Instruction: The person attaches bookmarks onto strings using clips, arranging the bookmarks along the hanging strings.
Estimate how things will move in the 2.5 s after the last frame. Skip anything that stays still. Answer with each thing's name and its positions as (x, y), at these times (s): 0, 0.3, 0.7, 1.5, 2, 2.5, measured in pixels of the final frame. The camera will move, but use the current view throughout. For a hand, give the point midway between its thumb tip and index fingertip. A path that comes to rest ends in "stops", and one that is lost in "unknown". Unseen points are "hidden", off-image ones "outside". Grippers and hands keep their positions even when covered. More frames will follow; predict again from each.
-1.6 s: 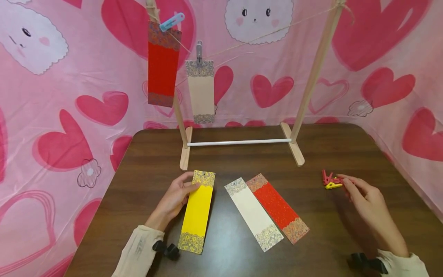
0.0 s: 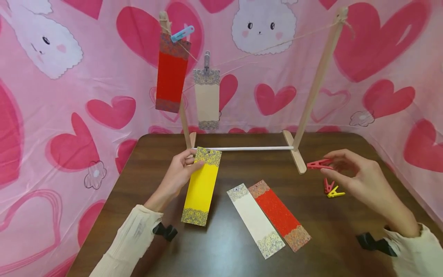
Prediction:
yellow bookmark: (201, 187) (204, 181) (206, 169) (222, 130) (234, 109) (237, 105)
red clip: (319, 165) (317, 161) (310, 145) (278, 98) (260, 65) (240, 49)
left hand: (201, 159) (202, 154) (205, 142) (220, 101) (229, 84) (232, 79)
right hand: (327, 168) (324, 163) (315, 143) (281, 94) (265, 61) (240, 41)

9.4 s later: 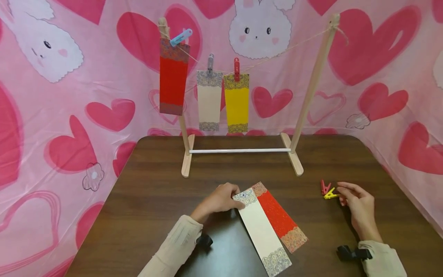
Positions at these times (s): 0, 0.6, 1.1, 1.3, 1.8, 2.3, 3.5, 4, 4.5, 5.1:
cream bookmark: (260, 230) (250, 210) (240, 207) (234, 208) (234, 209) (235, 205) (234, 169) (235, 161) (247, 148) (261, 126)
yellow clip: (331, 194) (331, 194) (331, 194) (330, 192) (330, 188) (329, 188) (329, 153) (328, 142) (326, 121) (309, 94)
left hand: (242, 207) (236, 188) (234, 187) (234, 190) (234, 190) (234, 186) (228, 151) (230, 143) (242, 130) (254, 108)
right hand: (340, 186) (340, 187) (341, 190) (337, 192) (337, 190) (336, 193) (336, 156) (334, 141) (331, 121) (318, 94)

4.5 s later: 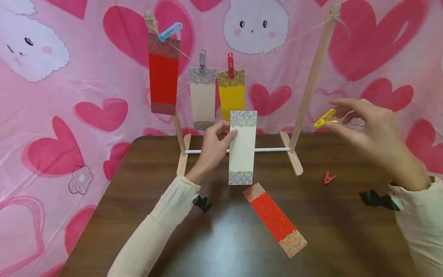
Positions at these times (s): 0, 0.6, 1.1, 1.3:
cream bookmark: (242, 148) (257, 125) (264, 111) (265, 110)
yellow clip: (325, 119) (308, 89) (280, 48) (269, 41)
left hand: (237, 130) (250, 106) (255, 94) (256, 92)
right hand: (332, 119) (318, 90) (286, 40) (272, 32)

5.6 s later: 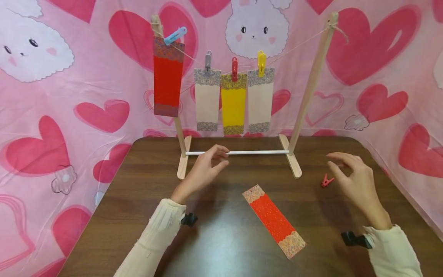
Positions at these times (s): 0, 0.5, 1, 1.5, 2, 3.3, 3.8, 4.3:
red bookmark: (273, 219) (273, 219) (273, 219) (273, 220) (273, 227) (272, 217) (247, 195) (247, 192)
left hand: (229, 158) (236, 167) (249, 180) (265, 202) (260, 203) (262, 187) (248, 169) (246, 166)
right hand: (332, 161) (333, 174) (336, 181) (334, 186) (337, 184) (336, 185) (329, 185) (333, 187)

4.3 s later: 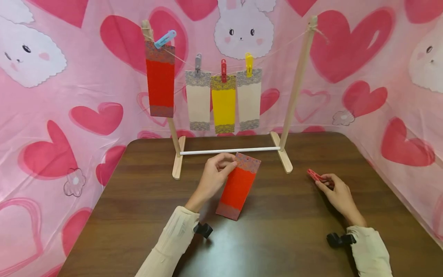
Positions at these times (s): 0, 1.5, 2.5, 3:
red bookmark: (238, 187) (271, 134) (286, 90) (287, 87)
red clip: (316, 176) (329, 106) (309, 50) (290, 32)
left hand: (237, 163) (261, 113) (272, 71) (271, 67)
right hand: (322, 180) (339, 102) (317, 39) (294, 19)

